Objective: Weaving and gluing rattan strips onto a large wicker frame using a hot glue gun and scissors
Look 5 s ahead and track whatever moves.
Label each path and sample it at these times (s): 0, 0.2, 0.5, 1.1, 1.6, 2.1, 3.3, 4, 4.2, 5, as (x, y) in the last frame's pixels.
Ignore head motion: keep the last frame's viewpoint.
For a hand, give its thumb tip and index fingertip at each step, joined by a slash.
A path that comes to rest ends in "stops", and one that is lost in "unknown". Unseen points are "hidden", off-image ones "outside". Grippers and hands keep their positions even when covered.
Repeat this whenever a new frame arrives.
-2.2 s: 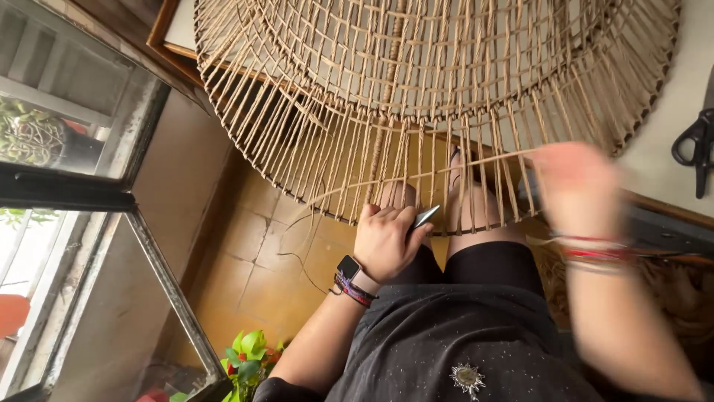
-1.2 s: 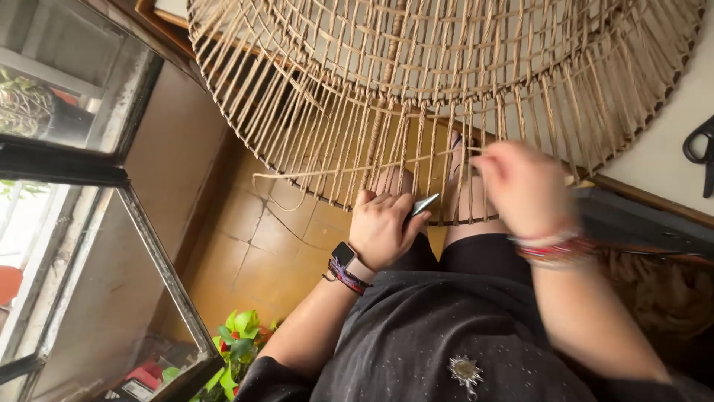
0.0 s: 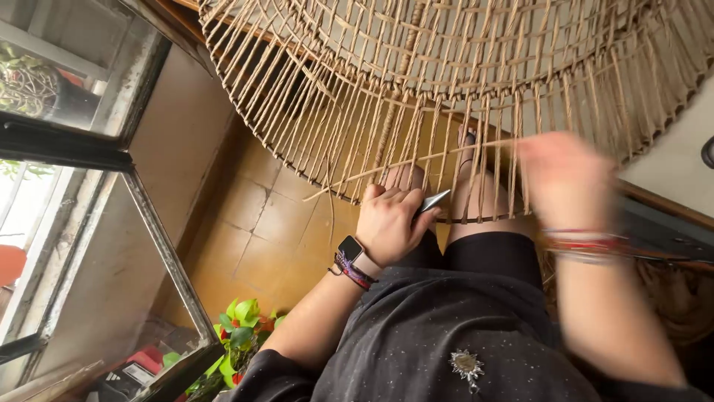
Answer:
yellow and black needle-nose pliers: (427, 203) (428, 203) (429, 206) (429, 199) (432, 202) (430, 203) (433, 199) (432, 201) (431, 200) (306, 131)
long thin rattan strip: (446, 154) (458, 153) (484, 151) (441, 155) (468, 145) hidden (475, 142) (484, 143) (452, 152) (433, 138)
large round wicker frame: (446, 67) (450, 64) (451, 65) (454, 65) (452, 67) (450, 68) (452, 65) (459, 61) (455, 64) (424, 75)
left hand: (437, 210)/(417, 210) (439, 210)/(416, 213) (440, 210)/(418, 212) (439, 210)/(417, 211) (441, 209)/(417, 211) (440, 210)/(418, 212) (444, 204)/(419, 215) (444, 206)/(419, 212) (442, 206)/(418, 212) (329, 134)/(317, 137)

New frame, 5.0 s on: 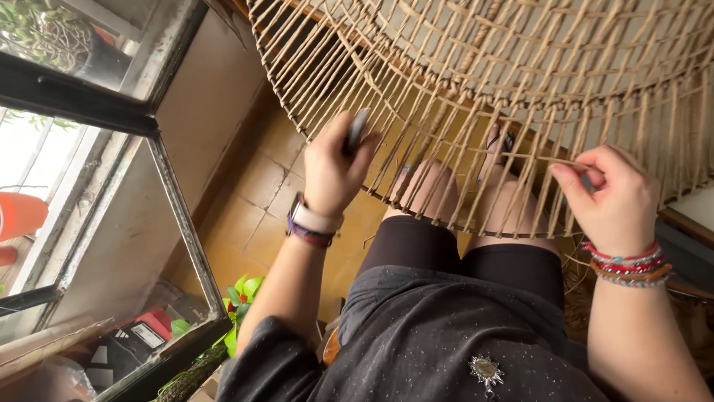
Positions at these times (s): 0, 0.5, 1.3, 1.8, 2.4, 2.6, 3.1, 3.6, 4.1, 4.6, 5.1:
yellow and black needle-nose pliers: (355, 132) (377, 159) (387, 126) (398, 111) (384, 126) (384, 121) (377, 115) (444, 167) (441, 144) (373, 168) (382, 175)
long thin rattan strip: (480, 150) (458, 149) (468, 148) (478, 151) (471, 149) (470, 148) (473, 148) (489, 152) (496, 149) (490, 142) (485, 138)
left hand: (378, 137)/(365, 140) (383, 150)/(389, 125) (389, 122)/(399, 111) (397, 106)/(389, 123) (393, 112)/(391, 114) (397, 114)/(395, 109) (397, 110)/(392, 102) (433, 152)/(452, 135) (447, 139)/(447, 133) (387, 162)/(395, 135) (387, 156)/(394, 107)
right hand: (556, 166)/(580, 176) (556, 160)/(580, 190) (565, 167)/(581, 190) (562, 172)/(577, 167) (558, 180)/(569, 173) (555, 178)/(563, 177) (576, 167)/(580, 191) (565, 171)/(582, 161) (567, 166)/(575, 168) (562, 150)/(608, 179) (574, 147)/(610, 178)

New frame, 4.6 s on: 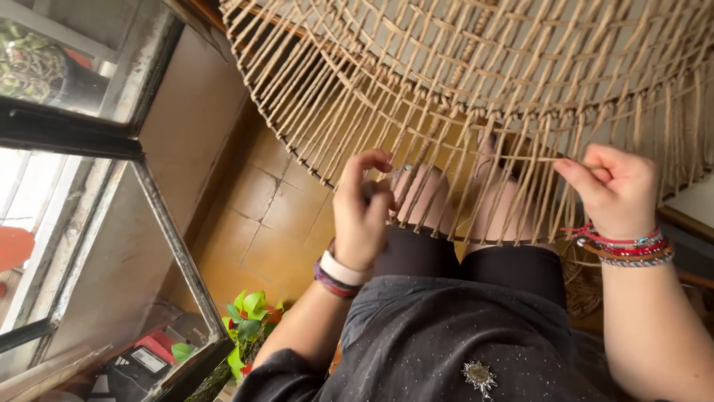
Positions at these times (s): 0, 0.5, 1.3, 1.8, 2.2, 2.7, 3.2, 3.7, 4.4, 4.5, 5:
yellow and black needle-nose pliers: (368, 192) (378, 198) (374, 152) (462, 206) (455, 201) (368, 157) (344, 211) (378, 251) (258, 102) (306, 122) (347, 152)
long thin rattan strip: (485, 153) (479, 148) (486, 146) (501, 146) (505, 149) (465, 145) (476, 141) (494, 136) (438, 139) (437, 138) (449, 138)
large round wicker frame: (480, 76) (480, 76) (480, 76) (480, 76) (480, 76) (480, 76) (480, 76) (486, 63) (492, 62) (491, 67) (500, 57)
left hand: (383, 184)/(389, 157) (381, 179)/(385, 127) (351, 157)/(386, 101) (434, 197)/(481, 146) (430, 190)/(477, 152) (340, 164)/(368, 97) (342, 221)/(332, 163) (381, 233)/(340, 193) (259, 114)/(241, 75) (276, 122)/(301, 76) (321, 152)/(358, 102)
right hand: (559, 158)/(607, 188) (571, 154)/(608, 185) (571, 145)/(614, 179) (564, 160)/(615, 191) (572, 143)/(609, 182) (564, 142)/(602, 183) (573, 145)/(608, 169) (616, 151)/(633, 154) (492, 173)/(519, 206) (498, 170)/(511, 204) (525, 172)/(527, 205)

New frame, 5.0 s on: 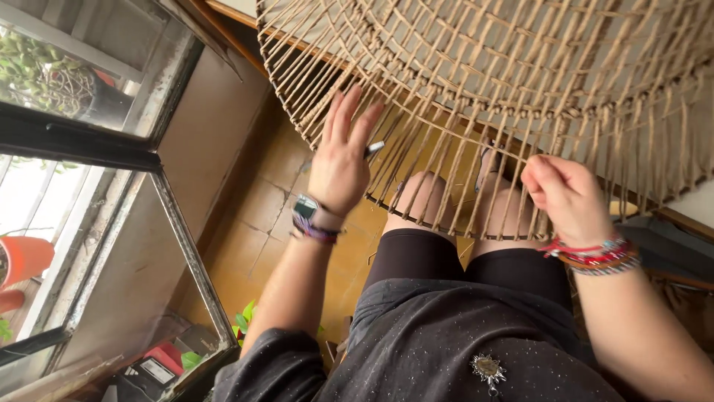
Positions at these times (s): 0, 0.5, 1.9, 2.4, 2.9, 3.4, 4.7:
yellow and black needle-nose pliers: (369, 151) (477, 241) (432, 208) (404, 286) (333, 251) (312, 229) (380, 259)
long thin rattan strip: (463, 137) (542, 255) (455, 199) (334, 238) (458, 268) (465, 254) (474, 261)
left hand: (345, 151)/(381, 104) (474, 254)/(479, 248) (440, 198)/(441, 186) (395, 282)/(399, 269) (353, 264)/(351, 251) (330, 236)/(322, 241) (367, 259)/(380, 219)
right hand: (535, 166)/(539, 197) (602, 277)/(598, 274) (477, 207)/(472, 195) (476, 296)/(476, 294) (556, 323)/(555, 322) (589, 317)/(590, 316) (526, 286)/(522, 282)

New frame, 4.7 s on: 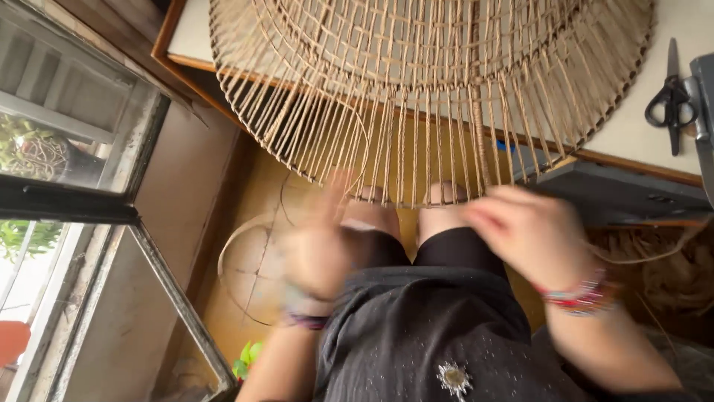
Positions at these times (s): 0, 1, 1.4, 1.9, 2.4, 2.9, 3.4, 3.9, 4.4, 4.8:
yellow and black needle-nose pliers: (351, 227) (381, 233) (384, 235) (412, 222) (397, 213) (416, 200) (439, 179) (412, 205) (387, 195) (462, 215)
long thin rattan strip: (430, 205) (358, 179) (363, 160) (297, 143) (281, 121) (363, 177) (298, 166) (336, 150) (340, 149) (309, 184)
left hand: (340, 230)/(344, 191) (399, 234)/(402, 225) (360, 178)/(379, 179) (299, 158)/(319, 158) (284, 138)/(297, 133) (350, 183)/(364, 194) (282, 168)/(282, 180) (329, 151)/(329, 149) (330, 151)/(330, 148) (390, 178)/(390, 175)
right hand: (474, 212)/(471, 212) (440, 217)/(437, 218) (380, 279)/(389, 243) (428, 248)/(407, 220) (423, 235)/(397, 196) (423, 208)/(405, 207) (427, 211)/(421, 193) (429, 240)/(403, 233) (399, 227)/(383, 221) (467, 244)/(461, 227)

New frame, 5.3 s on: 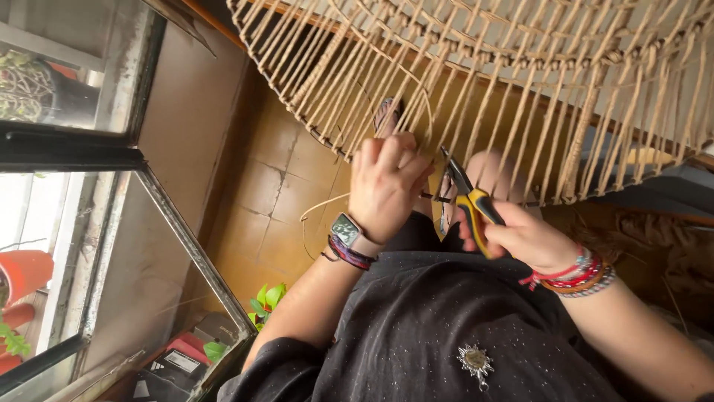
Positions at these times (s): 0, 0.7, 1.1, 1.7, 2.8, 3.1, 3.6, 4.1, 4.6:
yellow and black needle-nose pliers: (472, 200) (507, 220) (619, 223) (529, 210) (662, 182) (636, 161) (535, 204) (515, 203) (478, 207)
long thin rattan strip: (433, 160) (457, 177) (512, 175) (497, 170) (549, 154) (519, 153) (432, 142) (390, 125) (378, 121)
left hand: (436, 168)/(425, 159) (457, 180)/(447, 179) (454, 175)/(461, 152) (504, 179)/(489, 175) (533, 200)/(509, 184) (515, 206)/(489, 196) (423, 171)/(390, 179) (458, 173)/(450, 169) (439, 167)/(430, 163)
right hand: (483, 231)/(468, 206) (517, 246)/(494, 240) (606, 246)/(619, 230) (541, 231)/(523, 232) (659, 207)/(664, 189) (640, 183)/(647, 156) (541, 234)/(542, 201) (521, 232)/(513, 216) (495, 236)/(476, 228)

